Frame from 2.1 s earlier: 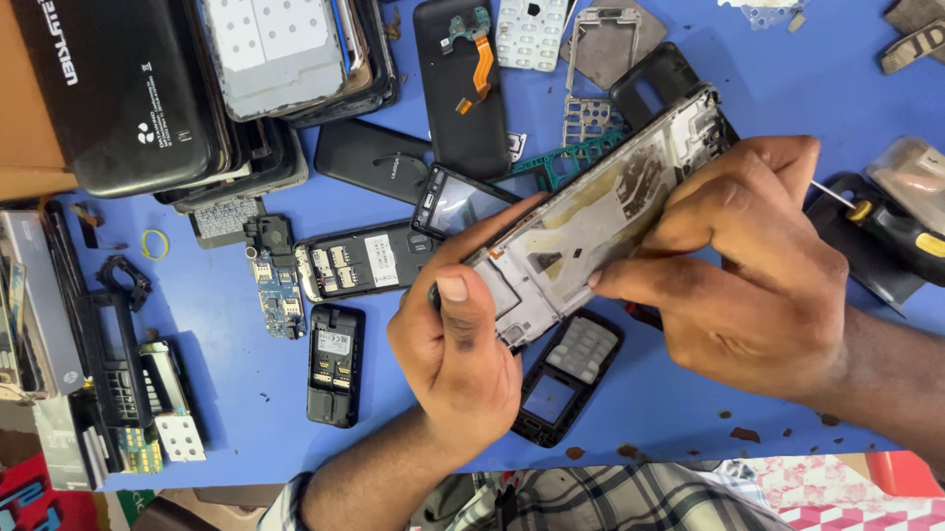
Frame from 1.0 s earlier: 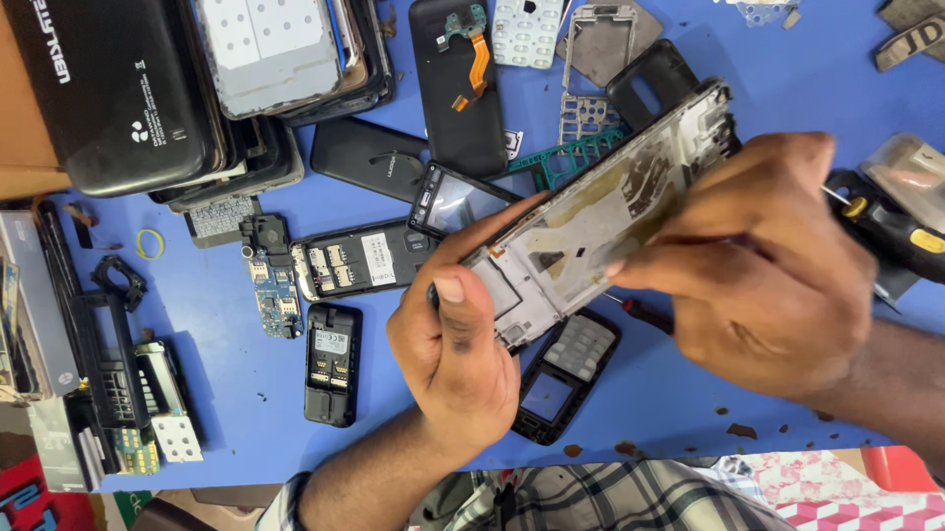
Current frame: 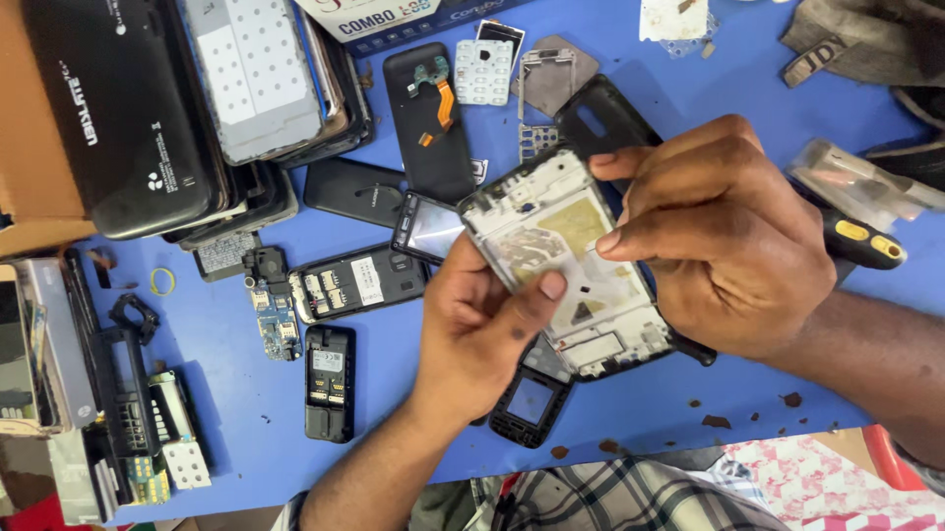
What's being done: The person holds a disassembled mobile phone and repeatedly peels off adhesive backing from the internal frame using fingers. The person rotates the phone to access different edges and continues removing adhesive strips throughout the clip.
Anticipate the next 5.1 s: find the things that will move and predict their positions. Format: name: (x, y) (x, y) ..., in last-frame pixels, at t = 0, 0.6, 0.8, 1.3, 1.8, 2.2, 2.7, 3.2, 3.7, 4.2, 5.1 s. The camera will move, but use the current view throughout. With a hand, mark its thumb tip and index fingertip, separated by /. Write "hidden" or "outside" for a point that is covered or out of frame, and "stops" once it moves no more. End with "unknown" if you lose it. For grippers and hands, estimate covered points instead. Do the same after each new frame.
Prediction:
silver phone mid-frame with black rim: (569, 265) (479, 240) (464, 235) (586, 219) (616, 256) (593, 231) (599, 242) (593, 248) (596, 251) stops
left hand: (551, 283)/(540, 227) (439, 251)/(412, 219) (414, 254)/(389, 223) (564, 301)/(553, 255) (581, 303)/(598, 250) (560, 308)/(552, 228) (566, 309)/(565, 242) (559, 301)/(555, 241) (561, 307)/(553, 243) stops
right hand: (629, 188)/(616, 233) (620, 191)/(631, 206) (624, 191)/(626, 199) (684, 134)/(687, 155) (599, 228)/(614, 234) (594, 230)/(585, 230) (608, 222)/(591, 234) (603, 242)/(579, 242) (597, 251)/(579, 243) (593, 254)/(586, 249) (597, 255)/(584, 254)

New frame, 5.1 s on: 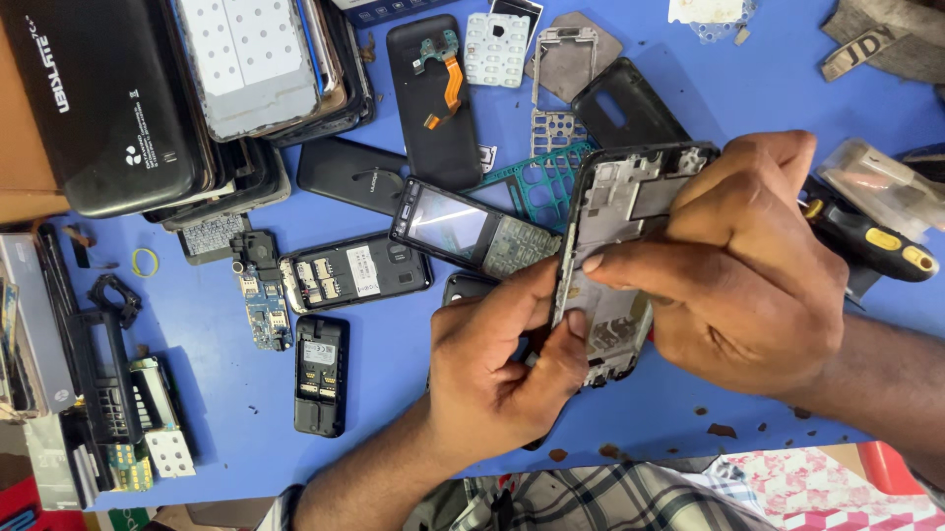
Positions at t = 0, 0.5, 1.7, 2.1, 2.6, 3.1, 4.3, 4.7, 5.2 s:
right hand: (624, 258)/(612, 260) (627, 241)/(612, 249) (627, 261)/(612, 256) (631, 271)/(612, 263) (630, 255)/(611, 249) (629, 255)/(609, 254) (632, 258)/(613, 257) (615, 294)/(598, 276) (627, 258)/(606, 255)

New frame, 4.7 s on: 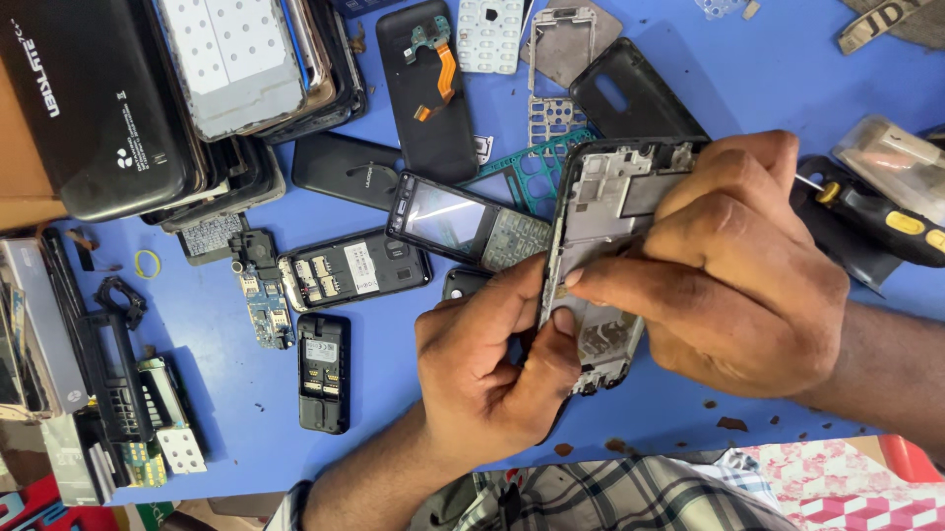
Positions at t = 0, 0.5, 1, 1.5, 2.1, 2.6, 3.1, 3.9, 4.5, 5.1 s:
right hand: (609, 291)/(587, 274) (622, 253)/(596, 252) (607, 252)/(605, 239) (619, 253)/(602, 239) (616, 264)/(602, 250) (627, 242)/(604, 233) (615, 286)/(601, 279) (614, 289)/(594, 272) (618, 288)/(589, 276) (611, 289)/(586, 276)

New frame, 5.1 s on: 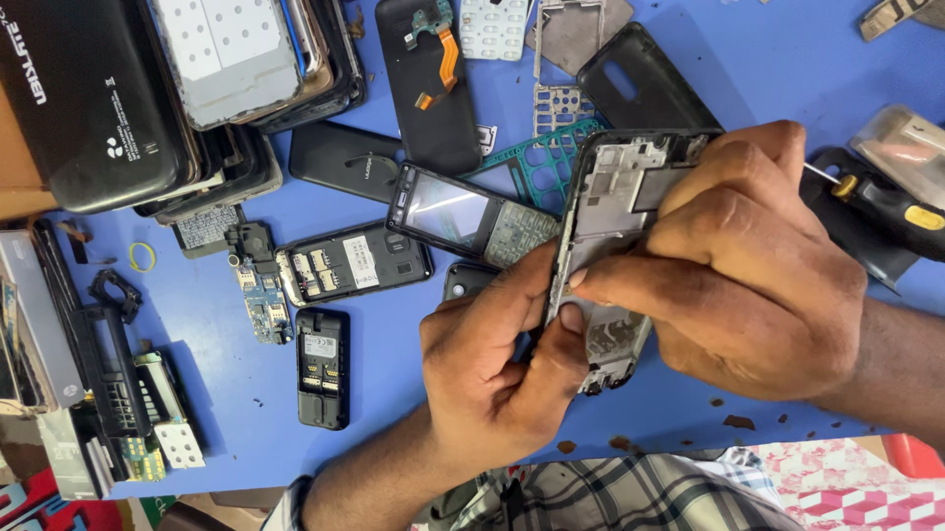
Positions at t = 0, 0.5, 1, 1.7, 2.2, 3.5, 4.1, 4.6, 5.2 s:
right hand: (621, 285)/(596, 273) (633, 269)/(606, 252) (627, 287)/(599, 272) (623, 292)/(590, 274) (610, 278)/(597, 267) (631, 272)/(613, 249) (627, 266)/(609, 252) (635, 263)/(609, 257) (626, 272)/(603, 267)

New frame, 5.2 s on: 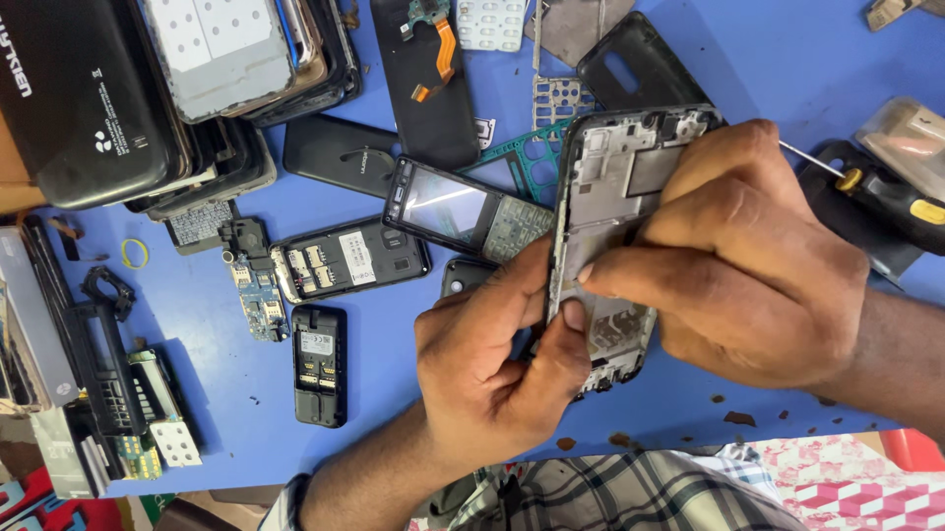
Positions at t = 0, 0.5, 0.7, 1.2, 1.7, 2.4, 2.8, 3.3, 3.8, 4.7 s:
right hand: (627, 267)/(604, 262) (629, 275)/(602, 267) (638, 251)/(608, 242) (622, 272)/(603, 260) (630, 294)/(606, 266) (633, 295)/(601, 271) (633, 263)/(610, 253) (634, 251)/(609, 251) (630, 257)/(607, 251) (628, 321)/(602, 275)

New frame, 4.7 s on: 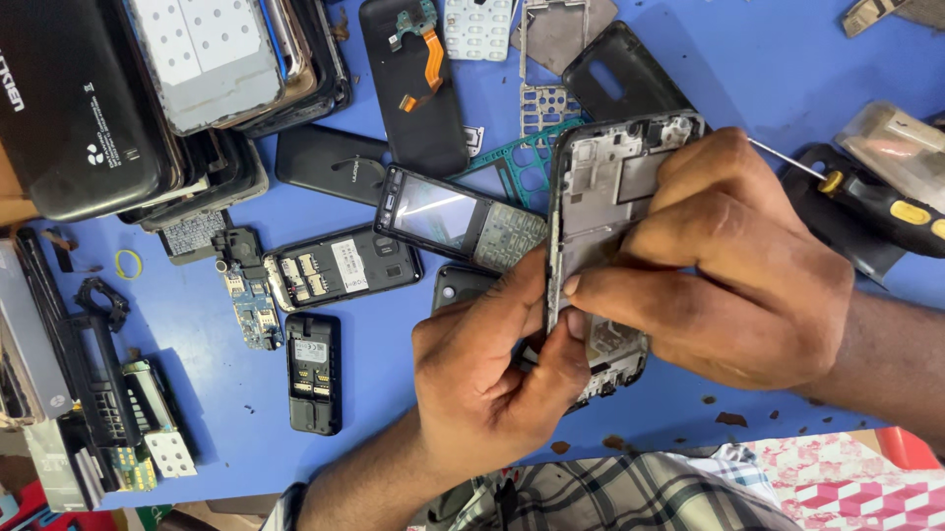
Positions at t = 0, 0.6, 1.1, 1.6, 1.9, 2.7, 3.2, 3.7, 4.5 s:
right hand: (614, 324)/(586, 280) (620, 324)/(587, 282) (610, 254)/(589, 259) (599, 315)/(584, 286) (610, 283)/(593, 269) (602, 277)/(584, 266) (596, 332)/(583, 299) (598, 316)/(583, 295) (628, 248)/(634, 256)

